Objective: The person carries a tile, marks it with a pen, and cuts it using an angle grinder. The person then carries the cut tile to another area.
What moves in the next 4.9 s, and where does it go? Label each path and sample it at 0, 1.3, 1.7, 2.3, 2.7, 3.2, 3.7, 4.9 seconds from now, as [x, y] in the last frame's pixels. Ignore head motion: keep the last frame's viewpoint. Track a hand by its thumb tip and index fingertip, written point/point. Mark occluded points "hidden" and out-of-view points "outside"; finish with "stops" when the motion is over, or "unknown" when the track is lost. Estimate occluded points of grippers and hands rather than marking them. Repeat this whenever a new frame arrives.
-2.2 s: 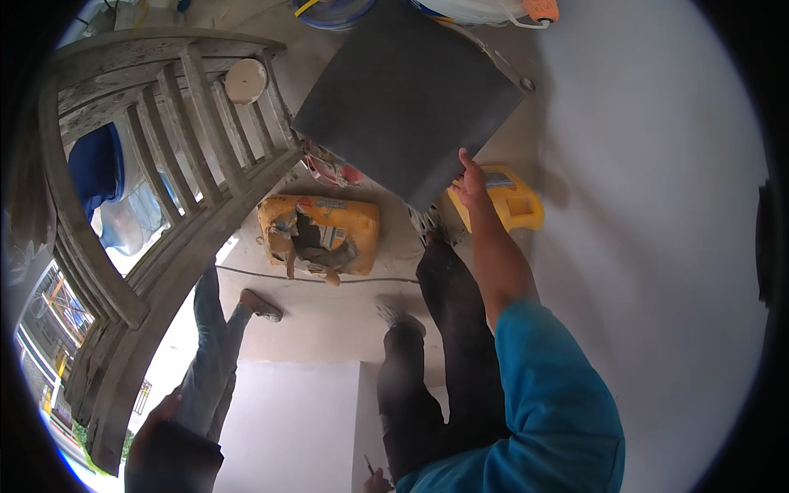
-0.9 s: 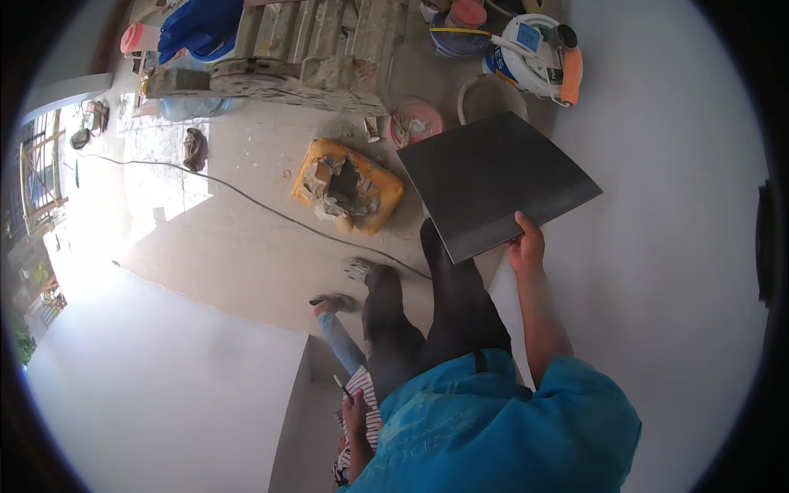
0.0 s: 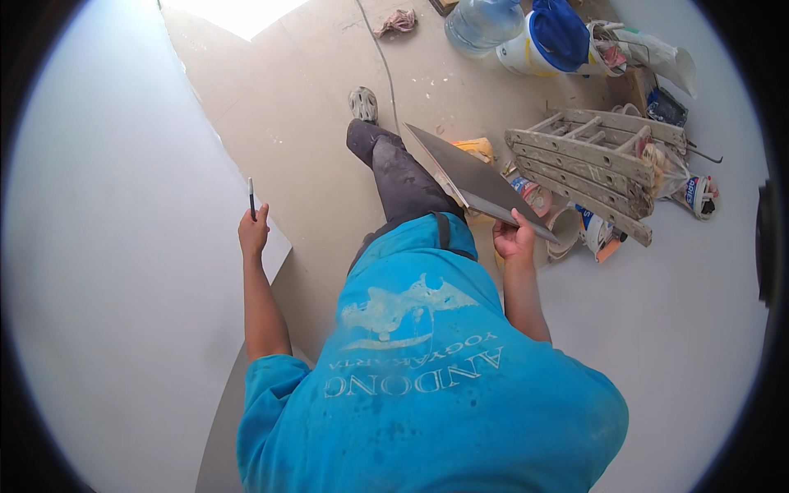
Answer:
dark grey square tile: [478, 182] outside hidden hidden hidden hidden hidden hidden
black and white marker pen: [251, 200] hidden outside hidden hidden hidden hidden hidden

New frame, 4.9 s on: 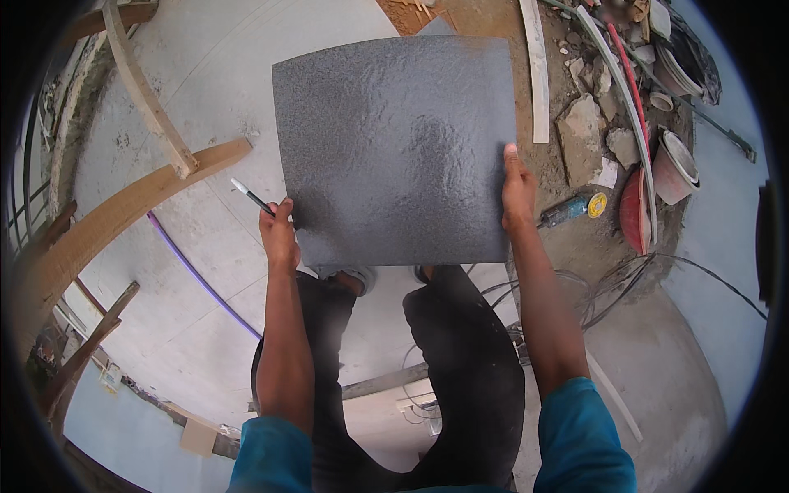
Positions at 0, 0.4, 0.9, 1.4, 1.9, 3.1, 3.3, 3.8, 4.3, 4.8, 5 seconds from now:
dark grey square tile: [394, 154] [367, 103] [359, 85] [359, 85] [363, 83] [369, 78] stops
black and white marker pen: [254, 198] [258, 164] [259, 150] [264, 143] [262, 139] [354, 100] [348, 102] [359, 106] [359, 103] [365, 102] [361, 96]
left hand: [290, 197]/[277, 210] [287, 159]/[279, 171] [290, 143]/[281, 158] [295, 141]/[286, 150] [293, 134]/[284, 143] [358, 100]/[378, 93] [359, 101]/[372, 94] [369, 105]/[373, 96] [355, 102]/[374, 92] [361, 102]/[377, 90] [357, 100]/[364, 92]
right hand: [510, 146]/[501, 159] [463, 72]/[461, 89] [446, 51]/[443, 63] [447, 51]/[443, 64] [505, 58]/[461, 54] [526, 241]/[475, 235] [524, 253]/[482, 241] [504, 243]/[465, 238] [526, 231]/[513, 226] [524, 219]/[501, 221] [567, 252]/[531, 249]

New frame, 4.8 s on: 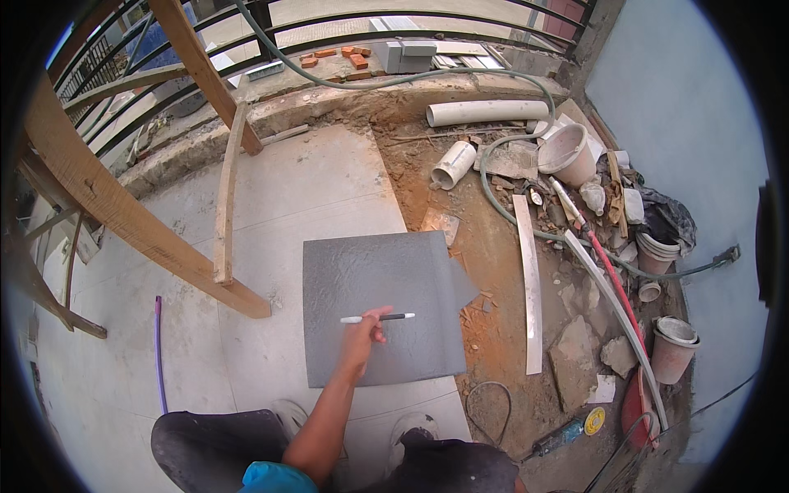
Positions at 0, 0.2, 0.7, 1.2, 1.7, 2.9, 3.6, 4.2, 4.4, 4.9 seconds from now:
black and white marker pen: [377, 318] [375, 310] [470, 366] [476, 374] [492, 388] [473, 235] hidden hidden hidden hidden
left hand: [374, 316]/[389, 311] [372, 312]/[379, 307] [449, 377]/[448, 364] [449, 390]/[450, 379] [456, 404]/[449, 402] [444, 448]/[439, 446] stops
right hand: [507, 431]/[485, 441] [553, 445]/[514, 454] [470, 367]/[466, 359] [462, 376]/[459, 373] [484, 388]/[480, 387] [454, 235]/[455, 235] [450, 224]/[449, 225] stops

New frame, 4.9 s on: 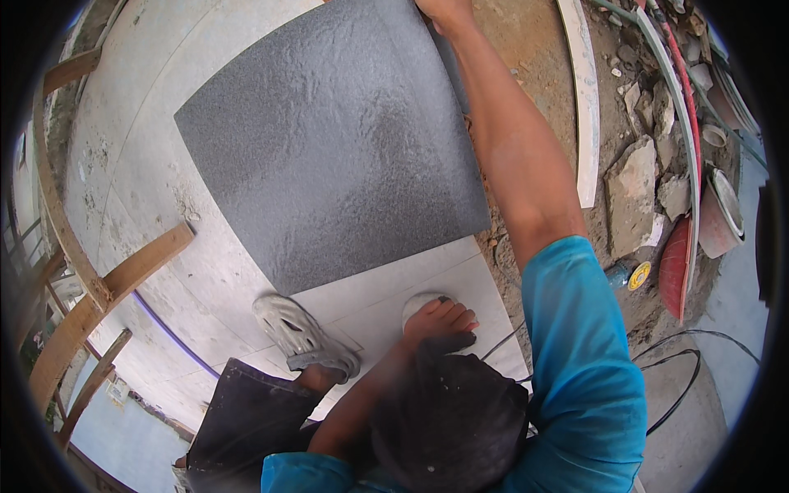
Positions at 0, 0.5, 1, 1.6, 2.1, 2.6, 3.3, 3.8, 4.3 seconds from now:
black and white marker pen: hidden hidden hidden hidden hidden [468, 81] [516, 147] [535, 197] [536, 227]
right hand: outside outside outside outside [436, 5]/[435, 7] [455, 49]/[455, 51] [470, 119]/[475, 113] [485, 169]/[488, 166] [493, 203]/[494, 201]

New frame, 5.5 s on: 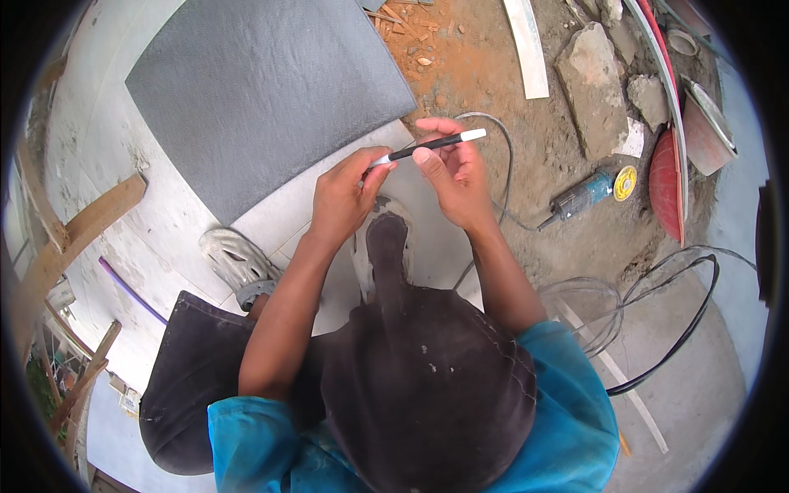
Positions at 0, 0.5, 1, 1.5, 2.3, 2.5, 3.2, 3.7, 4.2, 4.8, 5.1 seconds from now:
black and white marker pen: [429, 147] [400, 123] [200, 164] [171, 199] [161, 209] stops
teal angle grinder: [592, 192] [592, 192] [592, 192] [602, 183] [612, 184] [562, 160] [491, 109] [533, 76] [495, 38] outside outside
left hand: [391, 168]/[386, 154] [354, 144]/[347, 132] [207, 189]/[198, 187] [183, 219]/[174, 226] [248, 125]/[238, 110] [438, 154]/[416, 115] [501, 174]/[459, 116] [457, 183]/[425, 160] [426, 152]/[412, 146] outside outside
right hand: [416, 147]/[418, 133] [391, 118]/[393, 121] [537, 128]/[547, 125] [571, 172]/[588, 203] [560, 189]/[584, 194] [530, 190]/[564, 166] [419, 196]/[442, 140] [462, 119]/[466, 97] [425, 85]/[440, 69] [290, 33]/outside [286, 10]/outside

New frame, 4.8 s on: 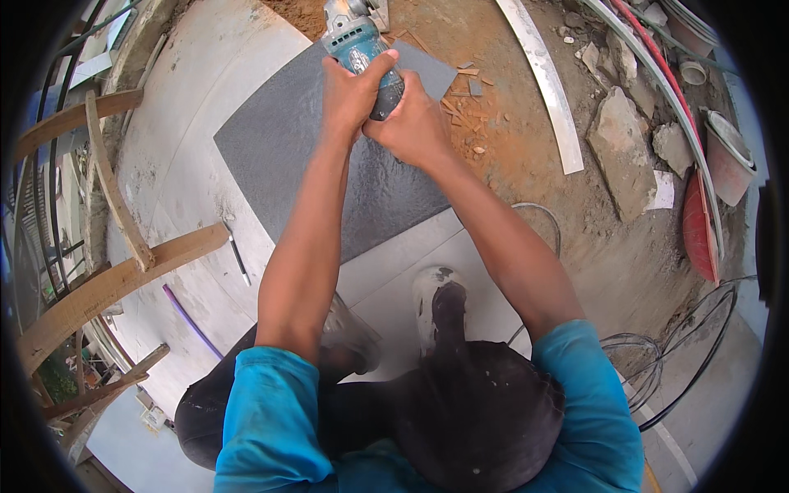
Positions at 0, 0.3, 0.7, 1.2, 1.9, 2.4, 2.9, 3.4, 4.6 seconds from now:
teal angle grinder: [361, 52] [349, 39] [346, 30] [347, 29] [348, 31] [349, 31] [350, 30] [353, 32] [358, 39]
left hand: [386, 57]/[368, 59] [369, 45]/[361, 51] [370, 36]/[363, 43] [368, 35]/[359, 43] [368, 33]/[359, 43] [365, 36]/[353, 44] [365, 36]/[352, 48] [366, 38]/[348, 51] [372, 41]/[356, 55]
right hand: [372, 128]/[401, 86] [365, 105]/[391, 68] [356, 89]/[388, 53] [352, 89]/[386, 53] [353, 90]/[386, 57] [352, 89]/[387, 56] [354, 89]/[385, 61] [359, 92]/[387, 62] [363, 98]/[391, 68]

